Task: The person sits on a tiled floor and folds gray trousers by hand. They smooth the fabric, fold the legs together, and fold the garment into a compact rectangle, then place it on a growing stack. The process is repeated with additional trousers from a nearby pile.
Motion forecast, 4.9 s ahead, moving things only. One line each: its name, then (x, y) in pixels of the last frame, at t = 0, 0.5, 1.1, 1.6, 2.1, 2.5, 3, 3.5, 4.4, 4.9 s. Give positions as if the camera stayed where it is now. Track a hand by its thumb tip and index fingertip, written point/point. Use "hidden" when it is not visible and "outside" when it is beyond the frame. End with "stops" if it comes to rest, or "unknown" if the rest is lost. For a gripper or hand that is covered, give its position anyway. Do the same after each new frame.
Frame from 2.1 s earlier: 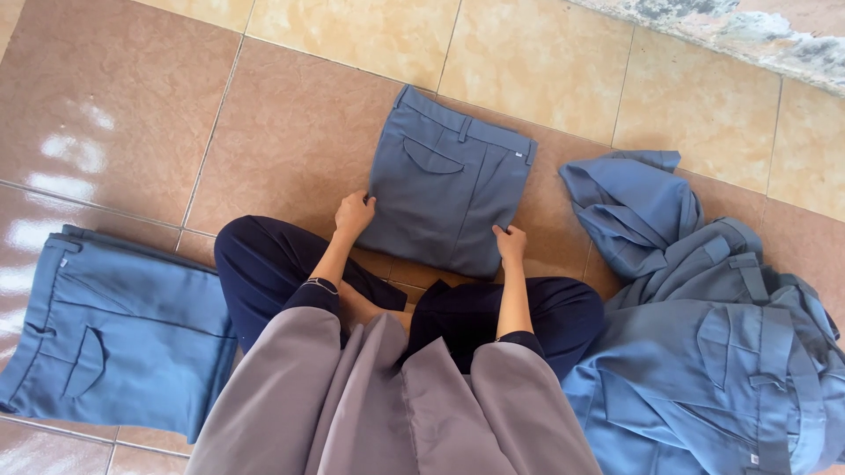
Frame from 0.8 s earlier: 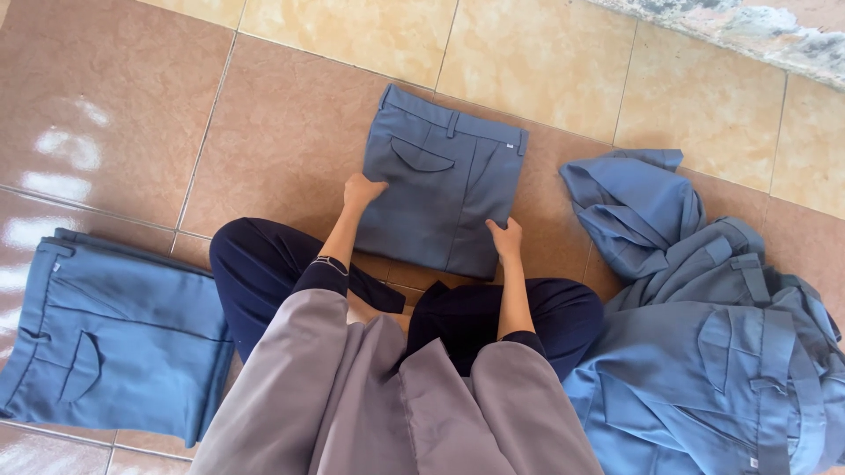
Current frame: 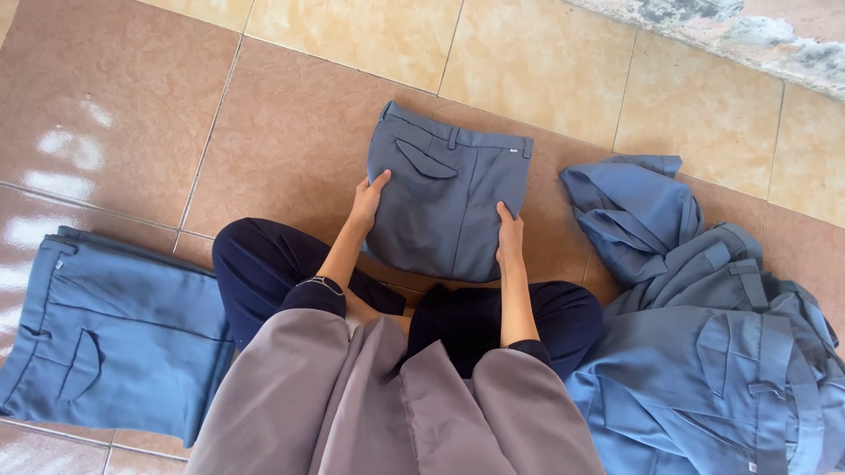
folded gray-blue trousers: (446, 194) (419, 177) (168, 228) outside (90, 364) (102, 358) (112, 356) (99, 362) (117, 351) (138, 340)
left hand: (393, 169)/(392, 178) (333, 155)/(336, 170) outside/(27, 308) outside (62, 438)/(85, 434) (122, 445)/(129, 440) (101, 413)/(108, 423) outside (20, 411)/(21, 400) (86, 402)/(86, 408)
right hand: (498, 196)/(508, 203) (493, 182)/(511, 188) (291, 182)/(315, 160) (93, 282)/(104, 258) (140, 307)/(139, 272) (188, 301)/(167, 262) (163, 312)/(153, 267) (182, 301)/(168, 277) (180, 301)/(174, 277) (192, 288)/(195, 274)

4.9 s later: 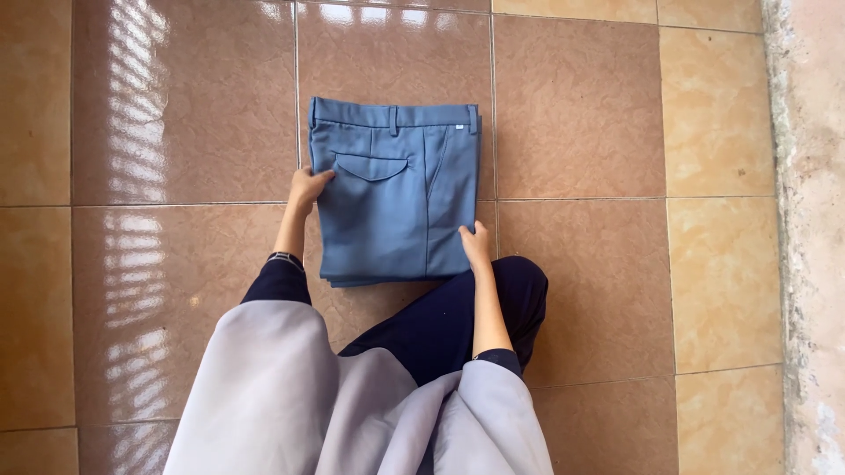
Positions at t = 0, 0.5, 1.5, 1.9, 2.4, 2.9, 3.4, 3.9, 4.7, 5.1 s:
left hand: (334, 167)/(323, 163) (320, 163)/(318, 169) (329, 239)/(322, 241) (335, 233)/(318, 214) (389, 224)/(367, 193) (394, 223)/(372, 193) (482, 226)/(479, 193) (579, 280)/(588, 246) (664, 446)/(690, 425) outside
right hand: (459, 224)/(465, 218) (462, 226)/(473, 222) (467, 227)/(466, 226) (465, 224)/(476, 212) (433, 231)/(441, 203) (435, 232)/(446, 204) (489, 238)/(515, 210) (612, 323)/(657, 317) outside outside

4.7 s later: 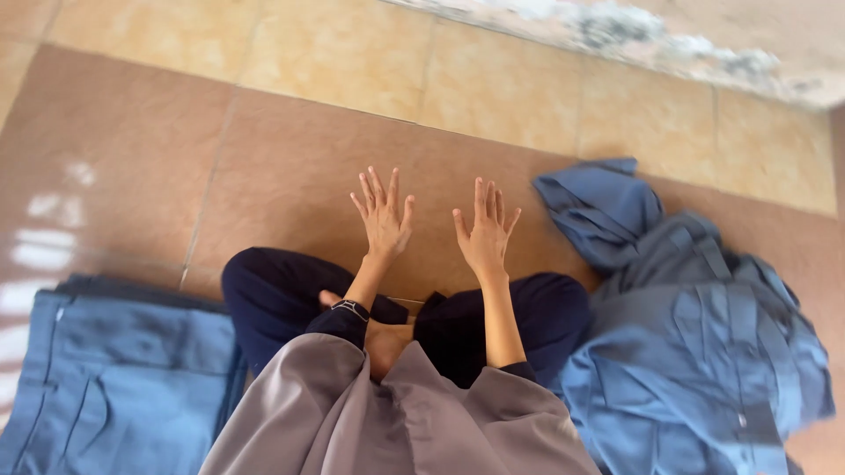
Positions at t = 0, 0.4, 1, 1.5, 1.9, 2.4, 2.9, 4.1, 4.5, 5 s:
crumpled gray-blue trousers: (680, 369) (680, 369) (680, 369) (676, 372) (656, 371) (627, 300) (616, 299) (413, 210) stops
left hand: (412, 199)/(397, 170) (546, 238)/(543, 202) (633, 338)/(634, 305) (652, 294)/(629, 310) (595, 273)/(594, 278) (620, 258)/(610, 262) (650, 286)/(610, 261) (363, 199)/(320, 189) (414, 241)/(374, 206) (367, 222)/(366, 204)
right hand: (456, 213)/(479, 180) (572, 257)/(611, 238) (625, 348)/(683, 368) (609, 321)/(608, 315) (615, 326)/(634, 306) (632, 342)/(718, 369) (637, 335)/(697, 345) (451, 227)/(442, 201) (443, 254)/(442, 215) (441, 254)/(445, 217)

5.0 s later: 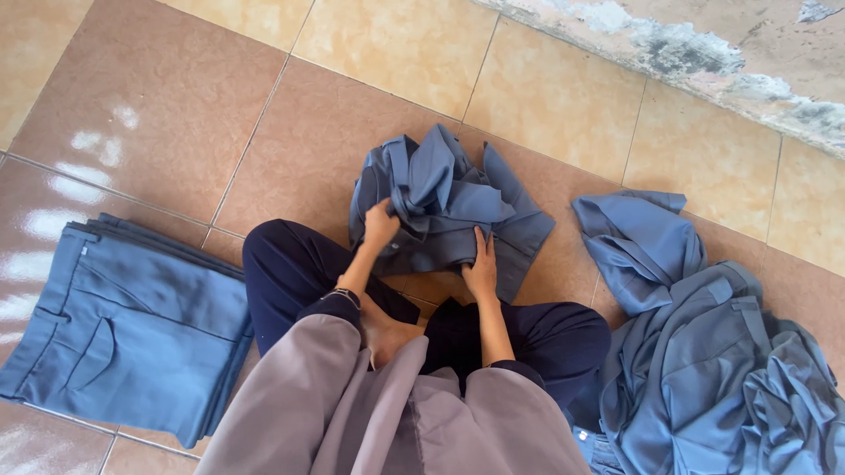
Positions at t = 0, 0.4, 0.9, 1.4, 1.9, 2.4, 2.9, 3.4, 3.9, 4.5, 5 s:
crumpled gray-blue trousers: (442, 207) (452, 194) (467, 213) (460, 218) (463, 218) (466, 221) (444, 216) (454, 207) (458, 209) stops
left hand: (397, 215)/(399, 197) (406, 178)/(409, 152) (434, 227)/(453, 227) (404, 229)/(387, 203) (393, 194)/(396, 171) (455, 238)/(443, 204) (408, 172)/(389, 167) (395, 152)/(387, 159) (395, 193)/(395, 161) (419, 246)/(423, 184) (445, 251)/(427, 204)
right hand: (466, 261)/(477, 224) (467, 259)/(474, 230) (535, 229)/(552, 211) (469, 236)/(499, 230) (512, 221)/(509, 219) (419, 233)/(425, 226) (511, 243)/(527, 213) (492, 229)/(495, 223) (479, 230)/(482, 221) (472, 235)/(483, 233) (457, 248)/(463, 237)

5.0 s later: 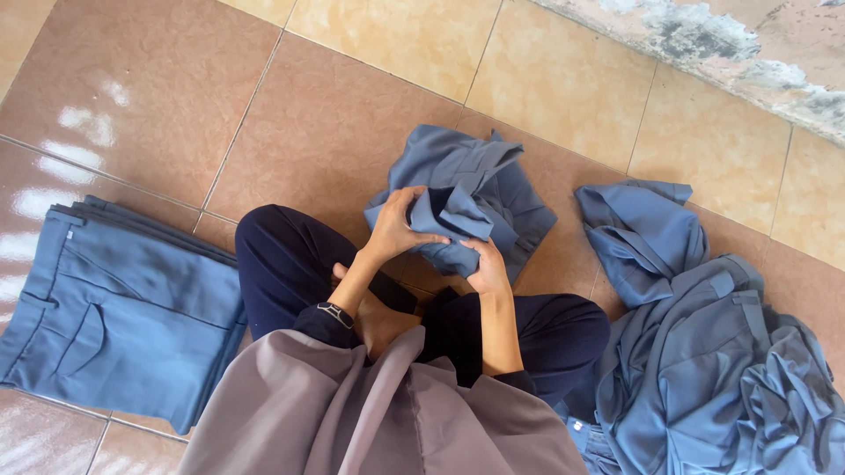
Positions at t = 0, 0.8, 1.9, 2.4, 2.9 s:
crumpled gray-blue trousers: (462, 201) (462, 193) (457, 190) (447, 197) (415, 185)
left hand: (448, 241)/(429, 192) (379, 161)/(376, 165) (437, 199)/(426, 198) (388, 153)/(393, 168) (346, 118)/(353, 133)
right hand: (459, 238)/(466, 226) (521, 219)/(530, 207) (432, 213)/(431, 189) (428, 227)/(441, 195) (443, 247)/(437, 241)

